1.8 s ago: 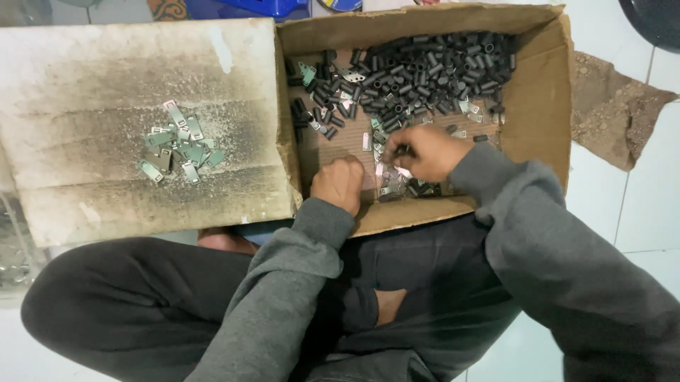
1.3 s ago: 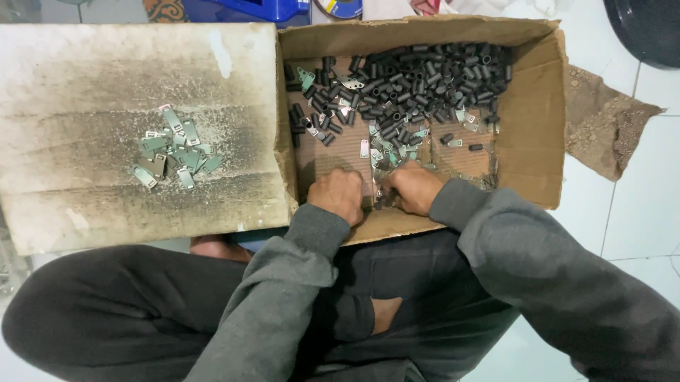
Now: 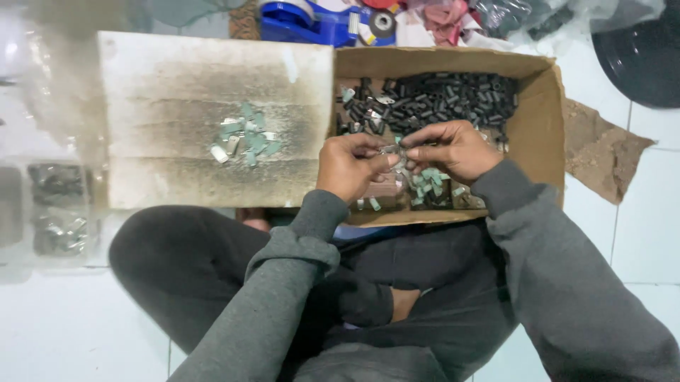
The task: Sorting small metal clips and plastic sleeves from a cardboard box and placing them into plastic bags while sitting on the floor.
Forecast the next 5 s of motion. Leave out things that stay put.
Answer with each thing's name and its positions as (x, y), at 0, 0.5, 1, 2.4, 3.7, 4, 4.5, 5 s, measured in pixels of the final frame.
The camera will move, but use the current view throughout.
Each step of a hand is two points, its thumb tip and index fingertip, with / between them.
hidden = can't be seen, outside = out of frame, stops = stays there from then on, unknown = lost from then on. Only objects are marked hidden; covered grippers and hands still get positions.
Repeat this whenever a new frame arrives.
bunch of small metal clips: (393, 157) (265, 139) hidden hidden hidden hidden hidden hidden
left hand: (393, 158)/(385, 144) (256, 142)/(251, 126) (264, 138)/(264, 121) (388, 161)/(388, 154) (384, 112)/(379, 141) (379, 92)/(373, 124) (374, 89)/(370, 125) (380, 93)/(378, 125)
right hand: (409, 155)/(406, 144) (278, 140)/(266, 126) (341, 113)/(332, 97) (420, 153)/(419, 149) (364, 202)/(373, 200) (348, 210)/(353, 205) (341, 212)/(353, 215) (357, 205)/(359, 194)

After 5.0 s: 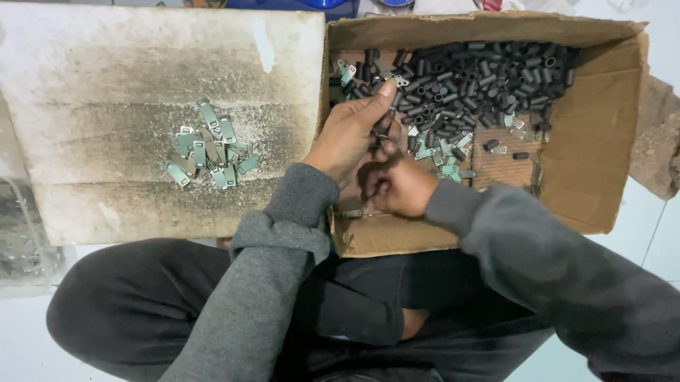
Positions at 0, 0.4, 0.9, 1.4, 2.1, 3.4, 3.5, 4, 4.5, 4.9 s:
bunch of small metal clips: (380, 134) (388, 142) (386, 134) (385, 135) (386, 133) (223, 153) (240, 152) hidden hidden hidden
left hand: (395, 84)/(391, 129) (392, 95)/(408, 129) (394, 91)/(407, 119) (392, 90)/(404, 121) (393, 89)/(406, 117) (148, 129)/(200, 107) (189, 132)/(205, 103) (393, 200)/(397, 174) (403, 203)/(410, 176) (405, 193)/(416, 179)
right hand: (361, 206)/(364, 193) (414, 150)/(412, 135) (401, 188)/(395, 179) (368, 212)/(370, 210) (403, 190)/(400, 180) (238, 95)/(246, 103) (253, 115)/(245, 111) (471, 166)/(474, 149) (435, 211)/(448, 166) (433, 202)/(434, 175)

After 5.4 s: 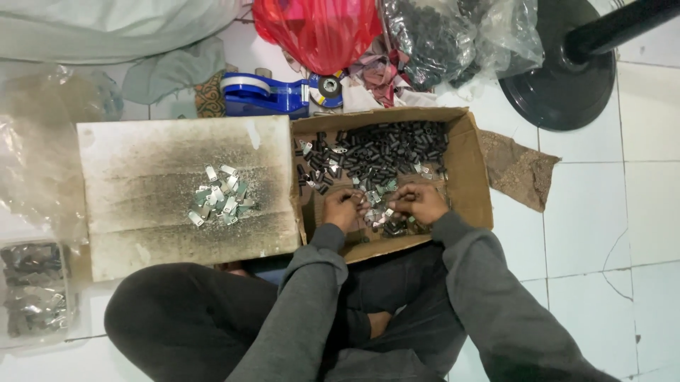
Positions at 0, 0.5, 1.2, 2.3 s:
bunch of small metal clips: (360, 205) (344, 207) (348, 206) (354, 208)
left hand: (362, 194)/(363, 192) (335, 184)/(345, 195) (336, 189)/(348, 196) (334, 175)/(350, 180)
right hand: (390, 204)/(392, 201) (394, 187)/(390, 182) (384, 194)/(389, 195) (359, 204)/(354, 197)

